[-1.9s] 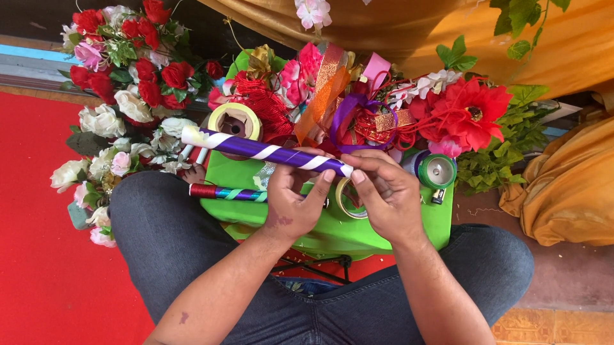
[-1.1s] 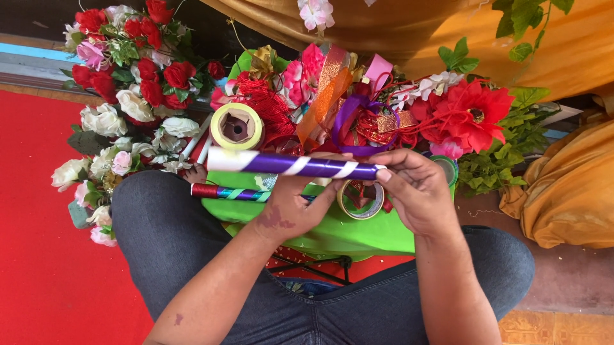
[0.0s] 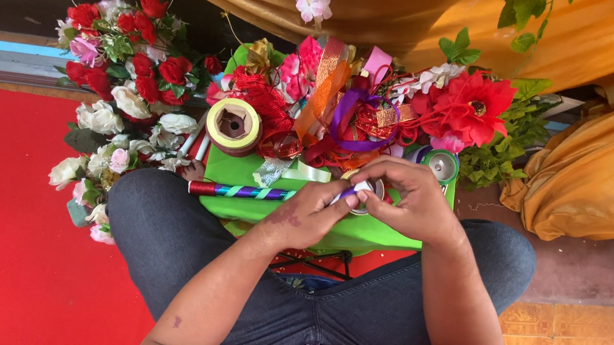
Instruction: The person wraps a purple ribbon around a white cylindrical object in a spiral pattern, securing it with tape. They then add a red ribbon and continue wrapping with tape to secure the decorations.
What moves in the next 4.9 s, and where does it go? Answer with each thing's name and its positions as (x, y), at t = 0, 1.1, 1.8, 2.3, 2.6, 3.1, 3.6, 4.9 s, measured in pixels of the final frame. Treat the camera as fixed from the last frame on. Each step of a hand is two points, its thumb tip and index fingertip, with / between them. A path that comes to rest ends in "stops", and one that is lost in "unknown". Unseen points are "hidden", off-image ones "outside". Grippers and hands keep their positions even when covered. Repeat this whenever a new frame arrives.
purple and white ribbon-wrapped tube: (342, 198) (303, 194) (285, 198) (289, 202) (291, 204) (292, 206) (290, 206) (306, 197)
thin yellow tape roll: (362, 194) (369, 155) (326, 190) (330, 199) (332, 201) (333, 202) (332, 205) (341, 192)
left hand: (358, 190)/(360, 201) (298, 164)/(321, 179) (291, 158)/(311, 184) (305, 155)/(316, 184) (307, 157)/(317, 185) (309, 158)/(318, 186) (312, 157)/(319, 188) (311, 165)/(327, 191)
right hand: (358, 194)/(354, 179) (381, 181)/(381, 171) (335, 205)/(353, 182) (339, 197)/(342, 199) (340, 198)/(350, 202) (341, 201)/(350, 203) (339, 210)/(354, 201) (369, 197)/(366, 183)

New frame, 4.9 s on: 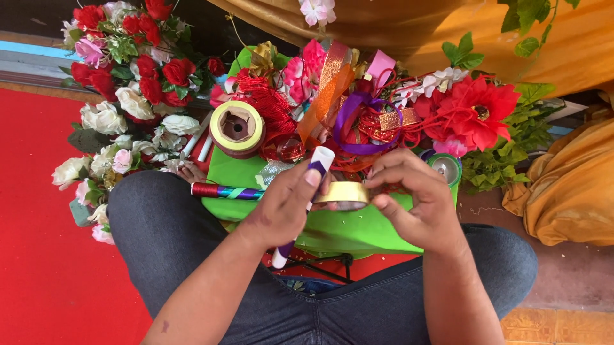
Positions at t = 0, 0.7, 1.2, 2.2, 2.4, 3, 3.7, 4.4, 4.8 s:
purple and white ribbon-wrapped tube: (307, 199) (321, 190) (320, 193) (315, 202) (321, 210) (329, 209) (323, 194) (327, 206) (334, 224)
thin yellow tape roll: (342, 195) (339, 176) (335, 176) (330, 171) (326, 170) (367, 156) (360, 198) (333, 173) (331, 175)
left hand: (313, 168)/(328, 193) (325, 196)/(337, 182) (323, 201)/(335, 185) (321, 215)/(329, 194) (326, 226)/(329, 199) (332, 226)/(339, 205) (325, 202)/(358, 188) (332, 222)/(333, 197) (341, 243)/(340, 207)
right hand: (371, 200)/(368, 186) (367, 172)/(364, 176) (359, 181)/(362, 179) (360, 180)/(365, 171) (352, 186)/(366, 166) (385, 181)/(416, 152) (386, 198)/(387, 171) (359, 179)/(362, 179) (367, 178)/(367, 184)

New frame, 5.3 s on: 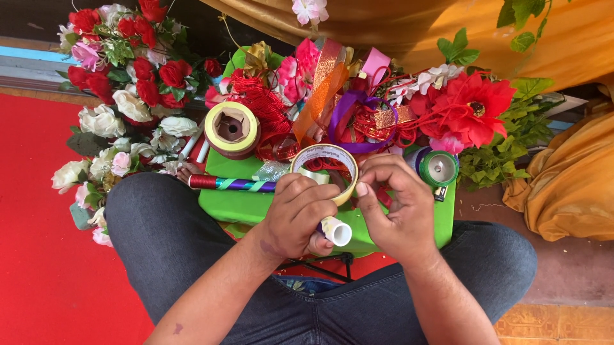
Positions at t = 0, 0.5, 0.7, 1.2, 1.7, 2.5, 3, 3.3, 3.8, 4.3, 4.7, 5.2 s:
purple and white ribbon-wrapped tube: (331, 229) (314, 214) (317, 215) (302, 193) (297, 193) (291, 196) (302, 199) (344, 184) (340, 187) (326, 177) (319, 182) (323, 179)
thin yellow tape roll: (324, 174) (324, 172) (329, 175) (337, 181) (336, 181) (364, 199) stops
left hand: (331, 249)/(334, 211) (311, 236)/(322, 204) (313, 236)/(325, 206) (294, 201)/(318, 202) (290, 193)/(312, 200) (284, 155)/(311, 179) (307, 160)/(328, 181) (339, 184)/(342, 204) (345, 195)/(345, 181) (334, 182)/(336, 183) (320, 176)/(337, 189) (325, 178)/(338, 183)
right hand: (361, 180)/(361, 184) (355, 184)/(363, 170) (355, 183)/(363, 174) (363, 187)/(364, 186) (365, 198)/(364, 195) (362, 234)/(364, 213) (355, 214)/(357, 183) (352, 194)/(385, 166) (356, 186)/(386, 164) (380, 169)/(383, 162) (367, 174)/(373, 169) (358, 179)/(378, 145)

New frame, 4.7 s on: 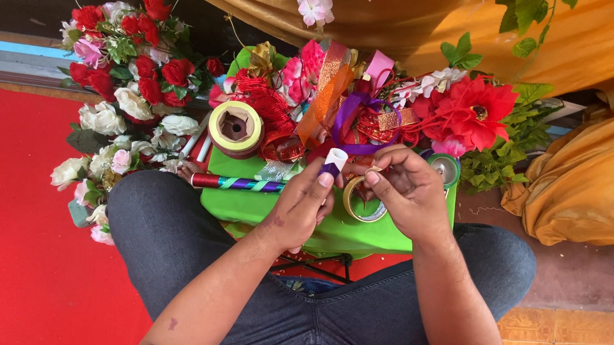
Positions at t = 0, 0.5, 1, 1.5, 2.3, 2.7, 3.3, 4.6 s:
purple and white ribbon-wrapped tube: (323, 182) (328, 178) (336, 180) (335, 179) (334, 177) stops
left hand: (324, 176)/(341, 189) (330, 178)/(343, 183) (338, 187)/(339, 183) (340, 186)/(338, 178) (341, 184)/(333, 180) stops
right hand: (371, 174)/(377, 169) (362, 180)/(382, 146) (359, 179)/(357, 177) (360, 179)/(360, 177) (360, 173)/(362, 169) (348, 174)/(351, 169) (342, 169)/(345, 164) (347, 176)/(353, 164)

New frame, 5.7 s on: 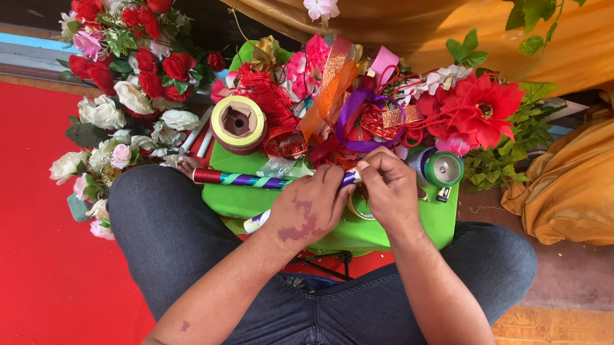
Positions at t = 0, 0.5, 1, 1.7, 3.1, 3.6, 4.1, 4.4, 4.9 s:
purple and white ribbon-wrapped tube: (317, 194) (322, 185) (318, 189) (305, 189) (322, 187) (337, 179) (318, 200) (310, 181) (325, 153)
left hand: (350, 189)/(339, 180) (347, 185)/(339, 178) (348, 183)/(343, 175) (351, 180)/(342, 162) (344, 183)/(339, 179) (345, 178)/(346, 188) (336, 172)/(349, 173) (299, 148)/(320, 145) (308, 155)/(331, 132)
right hand: (361, 163)/(363, 180) (354, 175)/(358, 173) (359, 173)/(361, 176) (360, 168)/(361, 172) (363, 170)/(355, 175) (360, 171)/(357, 175) (387, 174)/(369, 152) (359, 179)/(354, 171) (326, 200)/(339, 181)

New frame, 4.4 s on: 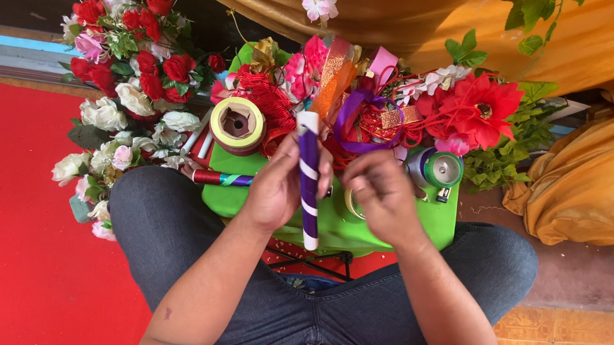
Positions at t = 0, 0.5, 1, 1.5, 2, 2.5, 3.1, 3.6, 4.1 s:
purple and white ribbon-wrapped tube: (309, 180) (323, 152) (327, 145) (307, 178) (346, 227) (346, 224) (314, 184) (199, 142) (195, 143)
left hand: (298, 147)/(318, 145) (306, 155)/(329, 131) (340, 177)/(340, 150) (339, 181)/(340, 158) (352, 208)/(361, 198) (358, 204)/(365, 215) (307, 163)/(334, 156) (171, 128)/(198, 111) (169, 127)/(193, 112)
right hand: (358, 179)/(353, 171) (325, 200)/(338, 181) (335, 192)/(358, 170) (390, 164)/(375, 154) (407, 158)/(387, 152) (392, 174)/(378, 149) (423, 163)/(393, 135) (404, 153)/(398, 144) (336, 173)/(339, 160)

